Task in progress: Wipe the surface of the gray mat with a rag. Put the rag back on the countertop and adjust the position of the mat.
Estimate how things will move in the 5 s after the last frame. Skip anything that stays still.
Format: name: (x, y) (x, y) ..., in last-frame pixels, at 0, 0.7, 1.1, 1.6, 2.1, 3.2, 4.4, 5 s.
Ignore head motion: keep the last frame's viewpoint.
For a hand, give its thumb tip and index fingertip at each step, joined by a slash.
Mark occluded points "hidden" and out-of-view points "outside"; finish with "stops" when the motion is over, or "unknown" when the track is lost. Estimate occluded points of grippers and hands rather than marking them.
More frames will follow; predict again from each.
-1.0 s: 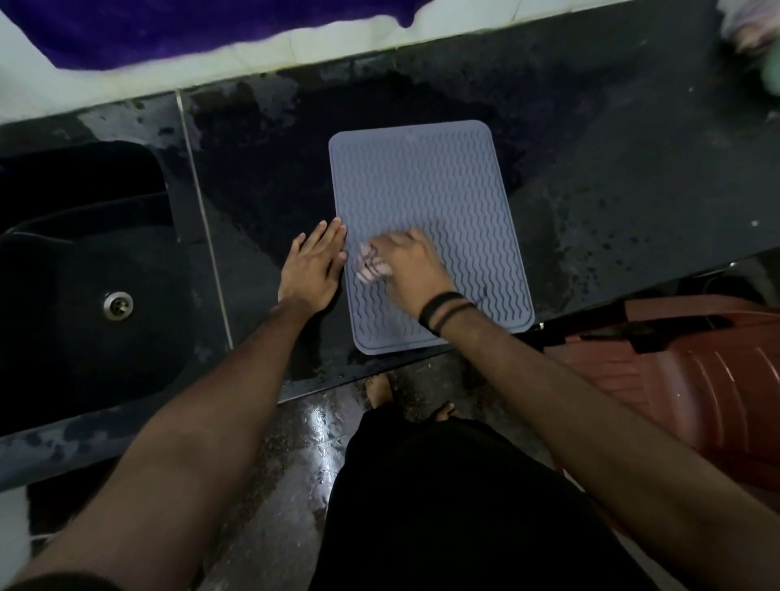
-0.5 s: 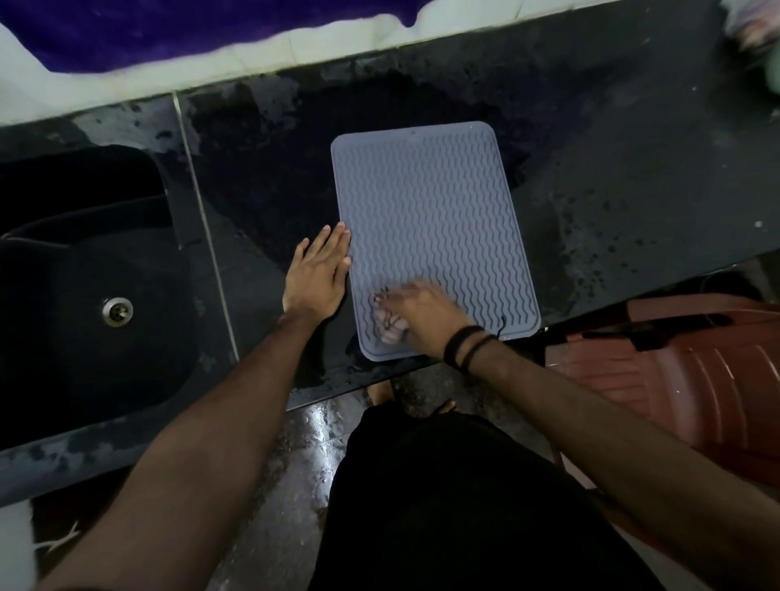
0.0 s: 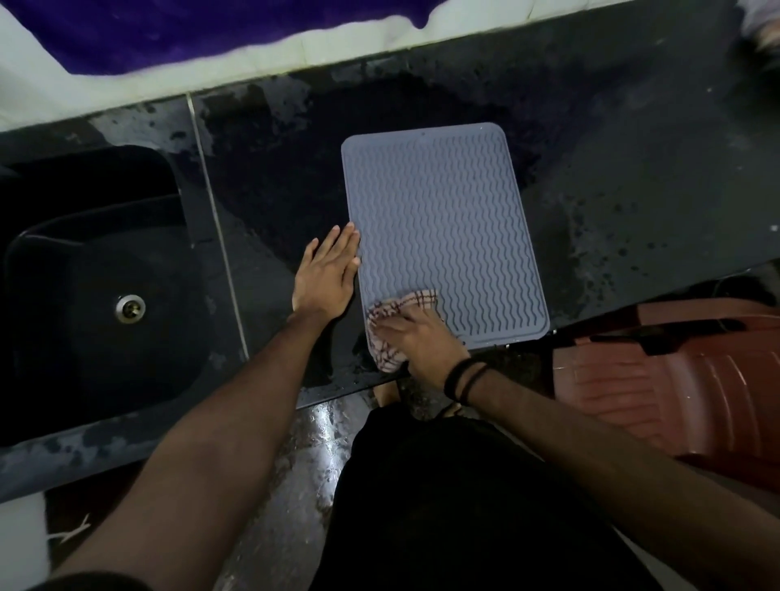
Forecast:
gray ribbed silicone mat: (442, 238) (442, 238) (442, 238) (442, 238) (442, 238) (442, 238) (449, 240) (472, 244)
checkered rag: (396, 327) (411, 285) (386, 201) (437, 250) (460, 266) (208, 61) (243, 111) (243, 111)
left hand: (352, 258)/(352, 231) (352, 258)/(351, 231) (352, 259)/(352, 232) (353, 259)/(351, 234) (354, 258)/(351, 233) (260, 202)/(237, 176) (362, 229)/(349, 240) (369, 222)/(371, 227)
right hand: (412, 348)/(376, 324) (424, 294)/(401, 268) (396, 216)/(388, 187) (442, 258)/(436, 226) (474, 268)/(456, 257) (238, 72)/(201, 26) (506, 213)/(547, 208) (524, 186)/(508, 177)

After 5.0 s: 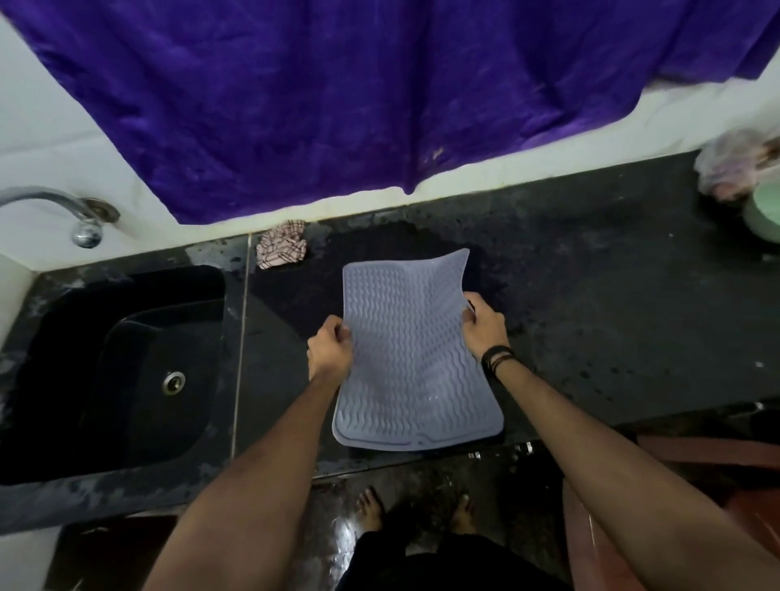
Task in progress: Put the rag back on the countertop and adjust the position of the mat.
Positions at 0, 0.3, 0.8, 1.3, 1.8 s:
gray ribbed silicone mat: (412, 353) (365, 337) (289, 360) stops
left hand: (342, 329)/(344, 333) (286, 319)/(291, 324) (233, 348)/(236, 356) (242, 356)/(243, 365) (269, 367)/(253, 342)
right hand: (470, 310)/(459, 301) (427, 281)/(418, 269) (355, 307)/(353, 296) (366, 322)/(374, 313) (331, 352)/(341, 323)

